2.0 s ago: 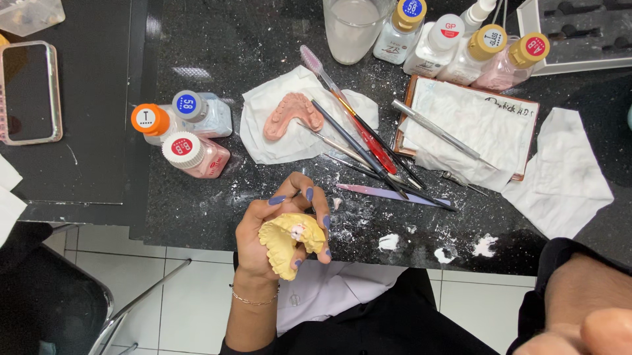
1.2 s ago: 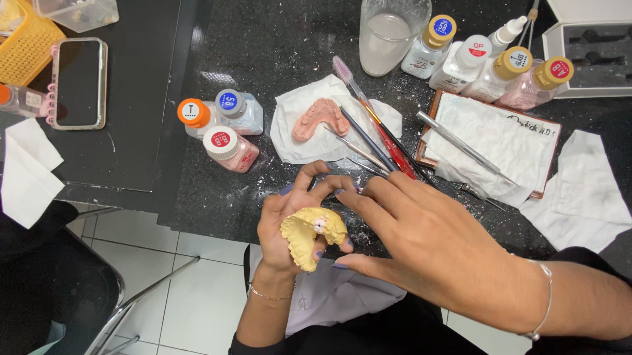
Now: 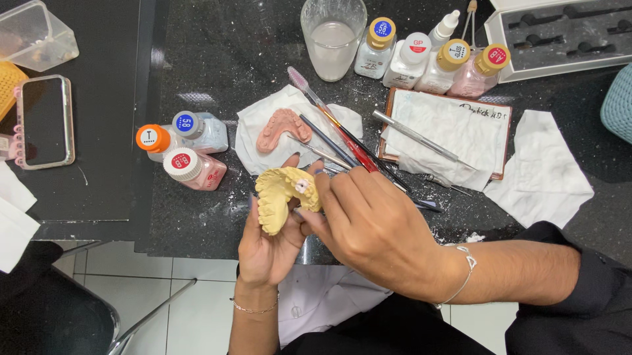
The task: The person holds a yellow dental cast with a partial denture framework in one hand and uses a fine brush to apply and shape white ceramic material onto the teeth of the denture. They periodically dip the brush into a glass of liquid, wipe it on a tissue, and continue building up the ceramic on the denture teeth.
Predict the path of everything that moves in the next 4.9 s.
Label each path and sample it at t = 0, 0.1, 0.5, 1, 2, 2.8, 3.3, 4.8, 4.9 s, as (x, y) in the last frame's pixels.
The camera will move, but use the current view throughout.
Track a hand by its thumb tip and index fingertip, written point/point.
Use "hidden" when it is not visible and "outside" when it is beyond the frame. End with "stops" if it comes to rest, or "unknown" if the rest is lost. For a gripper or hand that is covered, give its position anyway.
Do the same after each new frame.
yellow dental cast: (284, 194) (280, 196) (275, 188) (268, 195) (266, 202) (274, 203) stops
silver craft knife: (423, 139) (423, 139) (423, 139) (423, 139) hidden (417, 145) (410, 86) (372, 207) (371, 204)
left hand: (253, 198)/(292, 166) (245, 196)/(288, 161) (237, 188)/(284, 159) (237, 191)/(277, 169) (236, 195)/(277, 178) (240, 198)/(282, 178) (239, 200)/(280, 163) stops
right hand: (311, 214)/(323, 175) (308, 218)/(321, 178) (343, 184)/(356, 146) (394, 159)/(387, 147) (374, 139)/(387, 129) (424, 155)/(438, 143) (396, 127)/(405, 102) (346, 218)/(346, 205) (345, 216)/(346, 202)

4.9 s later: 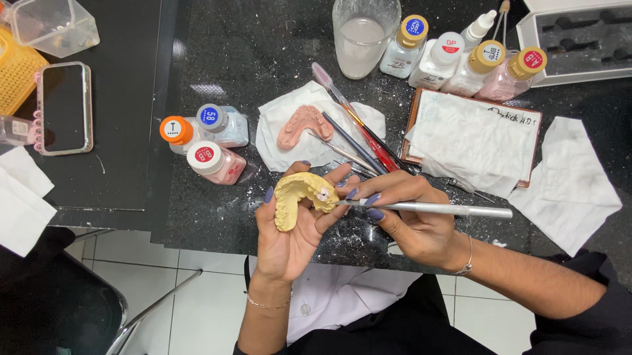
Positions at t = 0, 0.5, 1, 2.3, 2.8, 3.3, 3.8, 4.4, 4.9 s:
yellow dental cast: (302, 196) (301, 196) (305, 197) (306, 194) (308, 194) (308, 193) (311, 197) stops
silver craft knife: (425, 207) (418, 206) (420, 218) (424, 219) (424, 219) (439, 194) (416, 161) (421, 172) (419, 175)
left hand: (272, 192)/(308, 163) (268, 197)/(307, 165) (276, 193)/(313, 168) (279, 182)/(322, 169) (280, 183)/(321, 167) (283, 182)/(329, 171) (283, 184)/(329, 175) (290, 184)/(331, 172) (288, 182)/(331, 170)
right hand: (376, 217)/(378, 202) (371, 214)/(376, 201) (370, 217)/(376, 205) (371, 219)/(377, 205) (370, 216)/(379, 205) (389, 201)/(400, 183) (384, 182)/(376, 175) (385, 196)/(382, 187) (383, 199)/(379, 189)

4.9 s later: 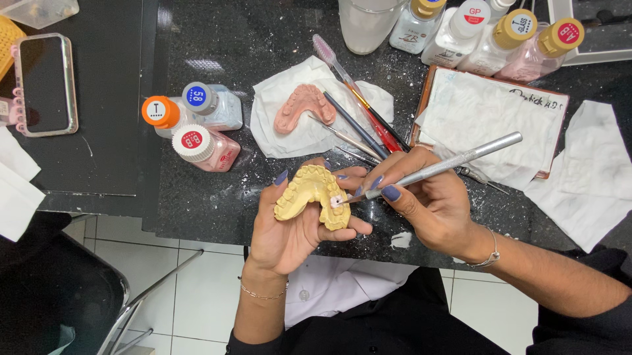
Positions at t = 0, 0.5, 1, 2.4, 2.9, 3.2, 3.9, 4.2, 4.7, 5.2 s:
silver craft knife: (433, 170) (431, 170) (431, 169) (505, 164) (443, 197) (440, 210) stops
right hand: (390, 194)/(386, 184) (389, 196)/(384, 185) (390, 197)/(384, 186) (438, 179)/(436, 164) (380, 199)/(391, 183) (374, 206)/(388, 192) (373, 208)/(388, 197) stops

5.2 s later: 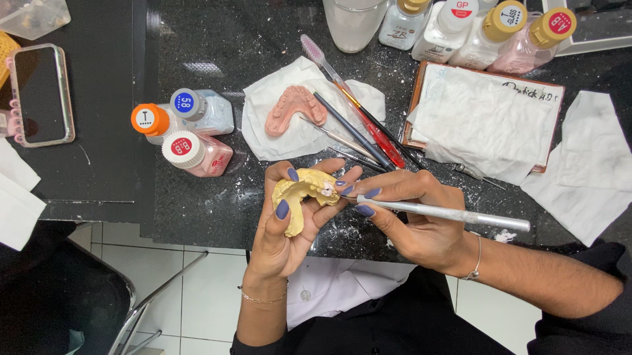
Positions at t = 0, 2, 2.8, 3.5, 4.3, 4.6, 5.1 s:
yellow dental cast: (300, 195) (282, 200) (288, 196) (302, 193) (306, 198) (288, 188) (288, 194)
silver craft knife: (434, 212) (475, 115) stops
blue-gray handled fine brush: (357, 137) (357, 137) (374, 116) (463, 238) (455, 238) (463, 207) (439, 176)
left hand: (285, 205)/(297, 173) (247, 194)/(273, 161) (252, 196)/(286, 157) (269, 191)/(293, 165) (268, 190)/(296, 173) (254, 190)/(275, 162) (253, 194)/(275, 166)

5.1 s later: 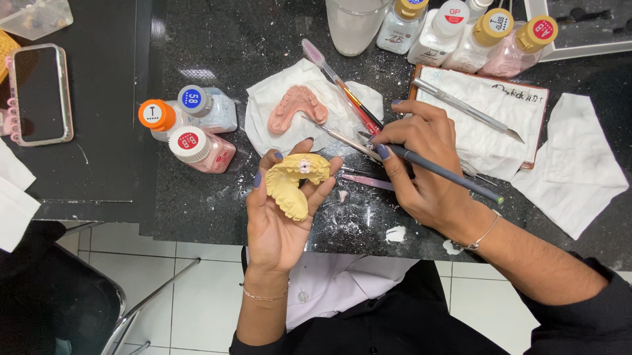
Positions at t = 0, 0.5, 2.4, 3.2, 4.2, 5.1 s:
yellow dental cast: (293, 181) (301, 185) (295, 195) (286, 219) (289, 215) (301, 192)
blue-gray handled fine brush: (434, 169) (451, 223) hidden outside outside (451, 225)
left hand: (260, 180)/(280, 155) (267, 179)/(295, 155) (263, 185)/(291, 165) (251, 214)/(279, 187) (258, 208)/(285, 181) (272, 182)/(297, 168)
right hand: (381, 150)/(379, 142) (381, 198)/(384, 187) outside outside outside (384, 210)/(378, 195)

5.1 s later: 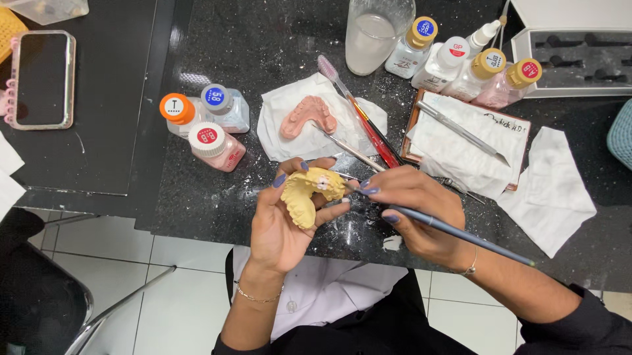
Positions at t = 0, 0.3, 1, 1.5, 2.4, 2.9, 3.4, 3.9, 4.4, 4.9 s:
yellow dental cast: (307, 191) (318, 192) (319, 192) (318, 192) (318, 193) (318, 194) stops
blue-gray handled fine brush: (439, 225) (455, 227) (446, 237) (443, 239) (441, 238) (442, 241) (442, 242) (443, 245) stops
left hand: (282, 179)/(305, 169) (294, 184)/(316, 175) (296, 183)/(317, 176) stops
right hand: (382, 210)/(378, 196) (387, 210)/(379, 202) (377, 215)/(373, 205) (377, 218)/(374, 208) (377, 219)/(373, 207) (377, 220)/(372, 208) stops

